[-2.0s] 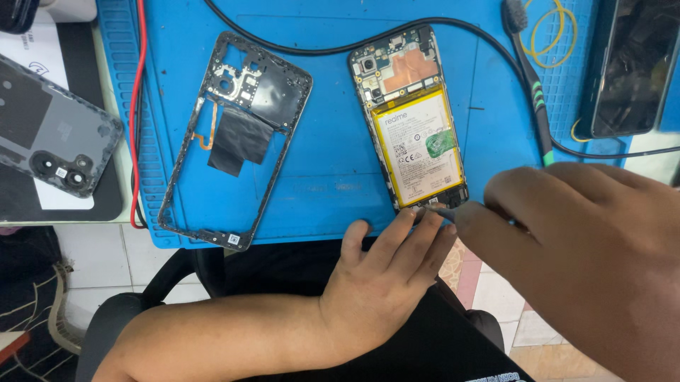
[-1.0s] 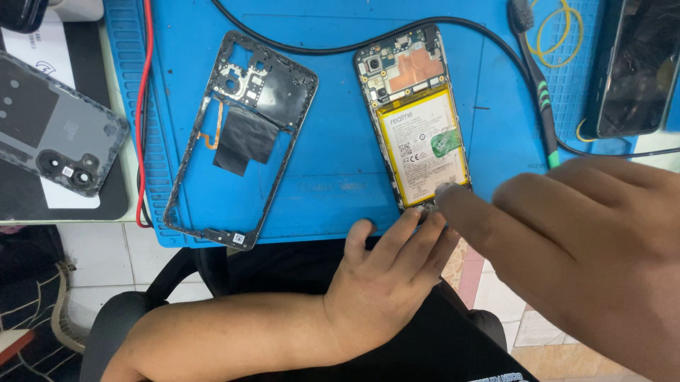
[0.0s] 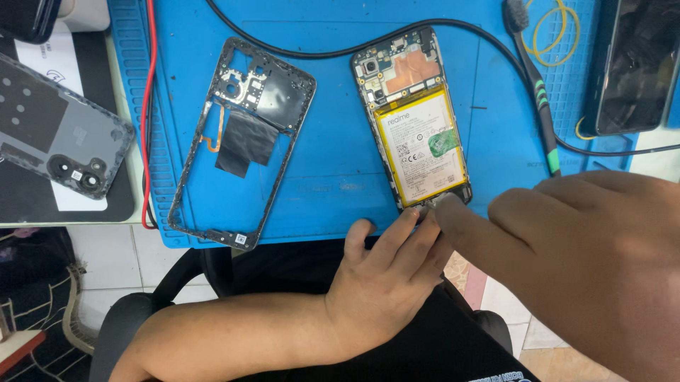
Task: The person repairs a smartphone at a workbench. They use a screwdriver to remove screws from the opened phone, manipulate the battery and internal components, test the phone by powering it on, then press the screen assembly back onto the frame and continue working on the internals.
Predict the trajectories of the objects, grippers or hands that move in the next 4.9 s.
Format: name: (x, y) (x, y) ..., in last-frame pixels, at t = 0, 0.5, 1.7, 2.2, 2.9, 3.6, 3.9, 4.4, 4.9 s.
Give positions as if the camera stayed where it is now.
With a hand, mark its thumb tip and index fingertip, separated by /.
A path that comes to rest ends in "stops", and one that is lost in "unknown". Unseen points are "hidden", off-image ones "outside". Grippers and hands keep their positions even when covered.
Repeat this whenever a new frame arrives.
silver precision screwdriver: hidden (542, 219) (522, 225) (525, 216) (539, 216) (532, 222) (556, 212) (533, 212) (503, 211)
left hand: (431, 269)/(446, 235) (443, 277)/(438, 244) (448, 245)/(450, 222) (449, 241)/(450, 220) (426, 228)/(422, 209) (442, 244)/(439, 224) (452, 271)/(435, 199) (447, 264)/(444, 210) (445, 260)/(445, 212)
right hand: (496, 261)/(458, 202) (555, 254)/(546, 204) (526, 247)/(536, 215) (521, 242)/(537, 211) (520, 233)/(539, 205) (529, 229)/(522, 210) (588, 236)/(582, 201) (565, 252)/(538, 216) (541, 268)/(500, 213)

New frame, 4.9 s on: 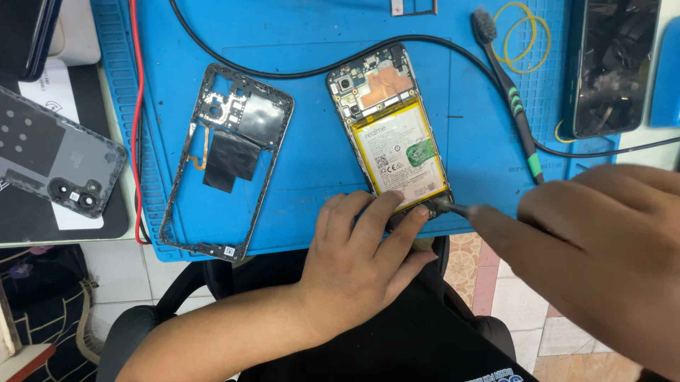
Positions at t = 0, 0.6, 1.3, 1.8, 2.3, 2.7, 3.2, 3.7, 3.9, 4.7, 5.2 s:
silver precision screwdriver: (461, 210) (450, 200) (464, 212) (524, 144) (485, 142) (476, 140) stops
phone middle frame: (227, 162) (227, 162) (227, 162) (227, 162) (234, 170) (250, 185) (261, 192) (281, 196) (279, 203) (340, 218) (362, 210)
opened smartphone with battery: (390, 134) (390, 134) (390, 134) (390, 134) (390, 134) (390, 141) (397, 138) (422, 160) (418, 172) (376, 150) (376, 150)
left hand: (426, 262)/(421, 214) (426, 261)/(420, 213) (428, 264)/(424, 213) (286, 224)/(220, 139) (265, 214)/(183, 108) (255, 240)/(199, 113) (265, 253)/(241, 124) (279, 262)/(273, 129) (275, 271)/(277, 138) (352, 291)/(355, 197) (380, 283)/(366, 192)
right hand: (518, 267)/(475, 214) (502, 247)/(471, 191) (483, 253)/(499, 218) (554, 168)/(551, 154) (483, 176)/(502, 154) (386, 205)/(427, 136) (388, 198)/(425, 109) (487, 176)/(406, 154) (433, 214)/(416, 148) (373, 186)/(372, 161) (369, 177)/(362, 146)

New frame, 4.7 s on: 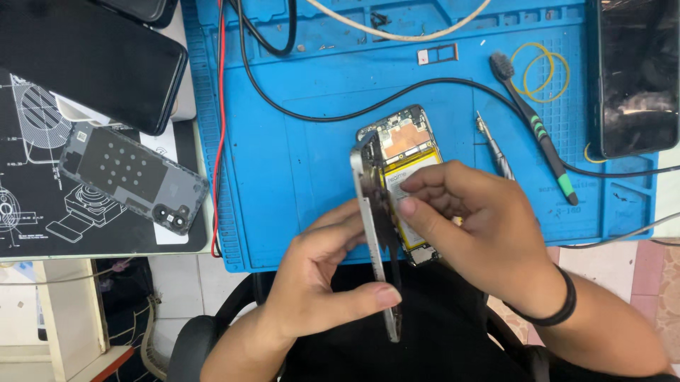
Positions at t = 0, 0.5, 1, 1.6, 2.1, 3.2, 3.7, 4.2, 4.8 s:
phone middle frame: (378, 233) (398, 227) (390, 220) (382, 218) stops
left hand: (390, 298)/(391, 215) (415, 292)/(400, 212) (409, 276)/(371, 182) (397, 262)/(347, 166) (389, 261)/(349, 165) (389, 263)/(350, 166) (393, 267)/(349, 168) stops
right hand: (407, 206)/(406, 185) (403, 199)/(397, 172) (395, 197)/(401, 162) (388, 187)/(396, 147) (393, 185)/(389, 166) (408, 206)/(390, 168) (403, 206)/(389, 171) (402, 206)/(387, 167) (399, 205)/(387, 173)

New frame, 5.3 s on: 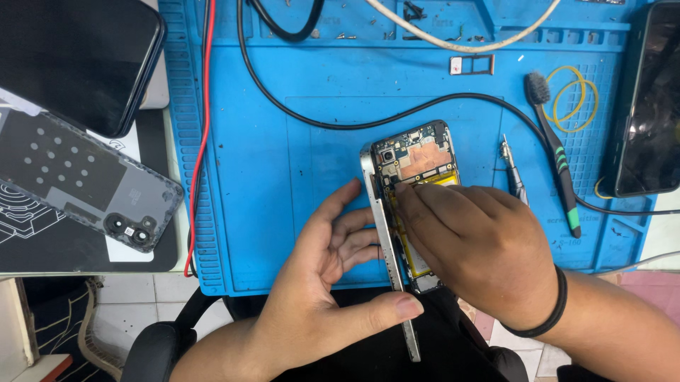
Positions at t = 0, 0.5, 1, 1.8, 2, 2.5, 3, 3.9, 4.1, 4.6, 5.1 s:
phone middle frame: (389, 249) (392, 249) (397, 249) (399, 251) (398, 251) (397, 251) (399, 252) (376, 248) (374, 249) (372, 248) (367, 250)
opened smartphone with battery: (425, 188) (425, 188) (425, 188) (425, 188) (425, 188) (425, 188) (425, 188) (425, 188) (431, 210) (433, 219) (437, 212)
left hand: (407, 312)/(357, 184) (408, 310)/(359, 183) (412, 311)/(362, 185) (415, 312)/(365, 186) (415, 312)/(364, 186) (415, 313)/(365, 187) (415, 312)/(365, 188) (393, 310)/(343, 191) (391, 310)/(342, 191) (389, 306)/(341, 190) (388, 309)/(351, 196)
right hand: (411, 229)/(400, 192) (412, 229)/(403, 199) (416, 227)/(404, 194) (412, 220)/(404, 190) (412, 217)/(403, 196) (415, 214)/(404, 196) (419, 214)/(411, 194) (436, 240)/(475, 167) (446, 242)/(461, 183) (449, 260)/(465, 206) (449, 250)/(468, 197)

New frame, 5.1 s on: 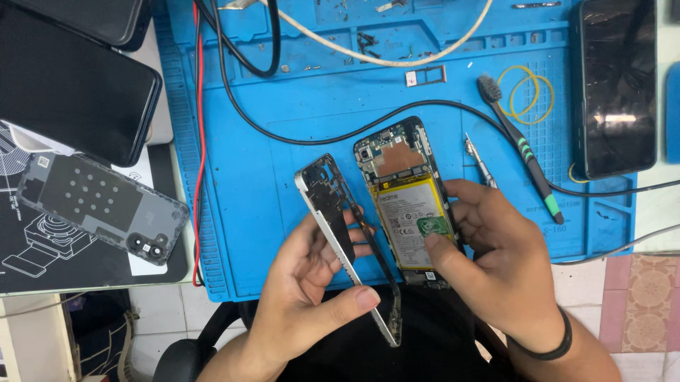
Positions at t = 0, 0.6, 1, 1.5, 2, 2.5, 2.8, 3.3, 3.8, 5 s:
phone middle frame: (351, 247) (362, 247) (365, 250) (370, 248) (378, 240) (355, 238) (313, 229) (314, 230) (286, 195) (395, 211)
opened smartphone with battery: (410, 206) (398, 221) (384, 236) (385, 234) (390, 229) (366, 230) (345, 216) (360, 224) (330, 184) (404, 213)
left hand: (370, 299)/(335, 201) (382, 304)/(344, 198) (388, 306)/(345, 195) (392, 294)/(333, 180) (392, 282)/(342, 174) (363, 271)/(335, 180) (348, 249)/(327, 178) (357, 243)/(350, 171) (330, 200)/(309, 133) (369, 209)/(344, 129)
right hand: (430, 242)/(443, 192) (419, 263)/(432, 209) (394, 292)/(399, 218) (396, 284)/(387, 215) (409, 281)/(392, 211) (373, 298)/(369, 215) (347, 272)/(339, 217) (409, 199)/(418, 143) (404, 184)/(396, 139) (413, 286)/(406, 160)

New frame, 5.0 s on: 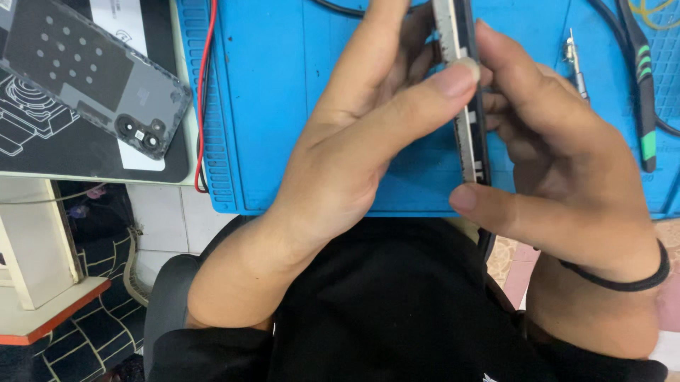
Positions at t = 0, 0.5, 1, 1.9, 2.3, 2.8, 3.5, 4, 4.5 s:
phone middle frame: (459, 111) (477, 35) (491, 59) (447, 92) (436, 97) (426, 76) (429, 88) (419, 74) (415, 51)
opened smartphone with battery: (475, 111) (482, 44) (497, 68) (443, 91) (432, 97) (431, 81) (429, 92) (424, 79) (420, 62)
left hand: (433, 95)/outside (454, 87)/outside (425, 84)/(426, 34) (365, 89)/(358, 56) (364, 84)/(357, 68) (369, 72)/(341, 22) (368, 84)/(351, 45) (367, 78)/(348, 41) (367, 77)/(342, 20)
right hand: (458, 213)/(488, 42) (591, 151)/(477, 66) (636, 116)/(495, 47) (437, 250)/(429, 233) (351, 226)/(357, 216) (358, 225)/(362, 217) (301, 149)/(303, 130) (296, 148)/(296, 129) (296, 147)/(293, 128)

